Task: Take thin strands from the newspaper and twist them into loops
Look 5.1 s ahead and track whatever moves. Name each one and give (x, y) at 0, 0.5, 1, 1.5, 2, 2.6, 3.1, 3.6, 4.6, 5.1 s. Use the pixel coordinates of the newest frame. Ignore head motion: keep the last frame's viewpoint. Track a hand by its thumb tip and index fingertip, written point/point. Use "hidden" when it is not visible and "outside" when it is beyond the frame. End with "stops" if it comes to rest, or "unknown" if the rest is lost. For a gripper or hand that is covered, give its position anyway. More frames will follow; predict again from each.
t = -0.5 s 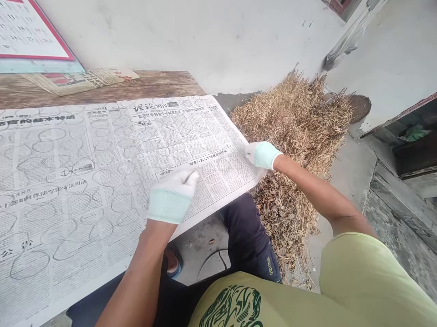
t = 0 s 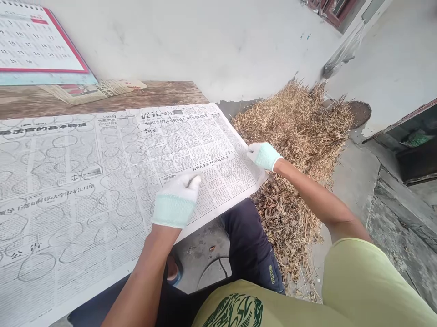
thin dark strand: hidden hidden (195, 168) (198, 173) (200, 177) (200, 196) (190, 175) (183, 180) (188, 181) (188, 180)
left hand: (197, 176)/(199, 179) (204, 181)/(205, 179) (190, 174)/(190, 189) (198, 181)/(194, 191) unknown

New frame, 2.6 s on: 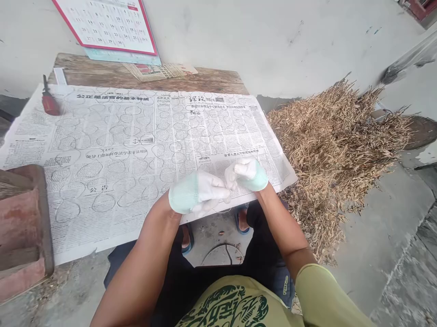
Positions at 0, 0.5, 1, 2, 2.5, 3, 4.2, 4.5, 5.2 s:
thin dark strand: (231, 182) (225, 160) (218, 163) (222, 165) (222, 164) (223, 171) (222, 173) (224, 174) (226, 170)
left hand: (229, 193)/(210, 204) (225, 173)/(215, 188) (215, 157)/(211, 174) (219, 165)/(221, 164) (220, 166)/(215, 176) (221, 180)/(214, 190) (223, 189)/(219, 195) (227, 193)/(221, 197) (226, 178)/(224, 183)

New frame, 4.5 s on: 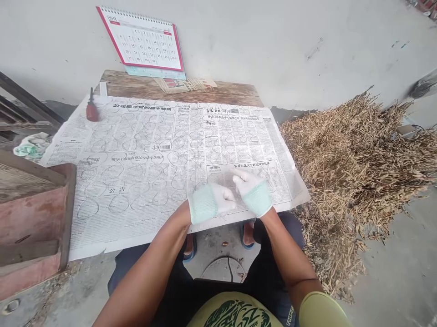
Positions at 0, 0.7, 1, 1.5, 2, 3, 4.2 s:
thin dark strand: (233, 186) (235, 182) (230, 184) (233, 182) (229, 182) (225, 180) (225, 182)
left hand: (233, 207)/(228, 210) (234, 190)/(232, 195) (237, 187)/(234, 192) (234, 184)/(236, 180) (235, 185)/(238, 184) (223, 174)/(220, 173) (222, 177)/(217, 171)
right hand: (234, 176)/(227, 171) (231, 173)/(231, 182) (223, 186)/(226, 193) (233, 179)/(227, 181) (229, 180)/(225, 184) (227, 186)/(232, 195) (228, 189)/(229, 195)

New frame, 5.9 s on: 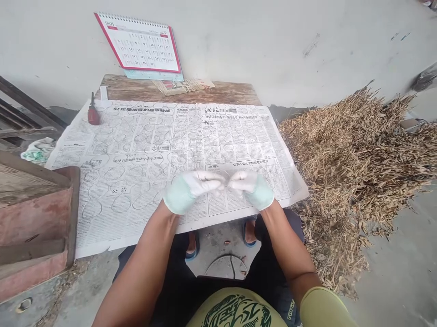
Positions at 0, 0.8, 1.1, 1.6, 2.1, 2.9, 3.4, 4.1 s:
left hand: (224, 182)/(226, 184) (219, 182)/(220, 186) (216, 178)/(220, 170) (210, 187)/(232, 185) (219, 189)/(224, 198) (212, 177)/(212, 168) (226, 179)/(228, 184) (226, 187)/(223, 199)
right hand: (228, 184)/(235, 190) (227, 191)/(230, 195) (230, 184)/(236, 190) (234, 186)/(240, 192) (232, 187)/(238, 193) (238, 173)/(243, 186) (242, 166)/(235, 172) (237, 170)/(232, 176)

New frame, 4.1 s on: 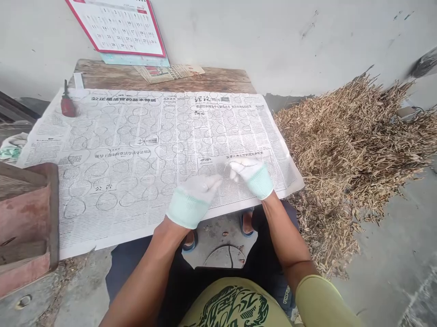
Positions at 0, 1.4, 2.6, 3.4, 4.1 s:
left hand: (219, 180)/(216, 193) (223, 183)/(215, 201) (226, 189)/(222, 189) (221, 176)/(222, 188) (227, 181)/(227, 178)

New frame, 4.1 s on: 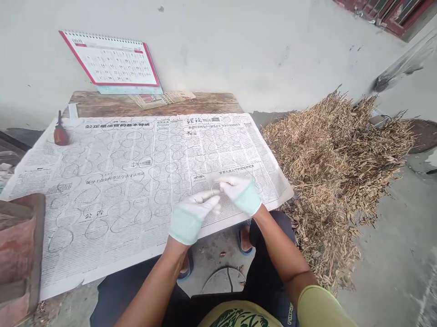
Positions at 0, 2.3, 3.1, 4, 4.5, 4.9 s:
left hand: (220, 196)/(220, 193) (209, 197)/(213, 194) (234, 192)/(229, 179) (248, 183)/(249, 186) (248, 181)/(248, 182) (248, 183)/(248, 179)

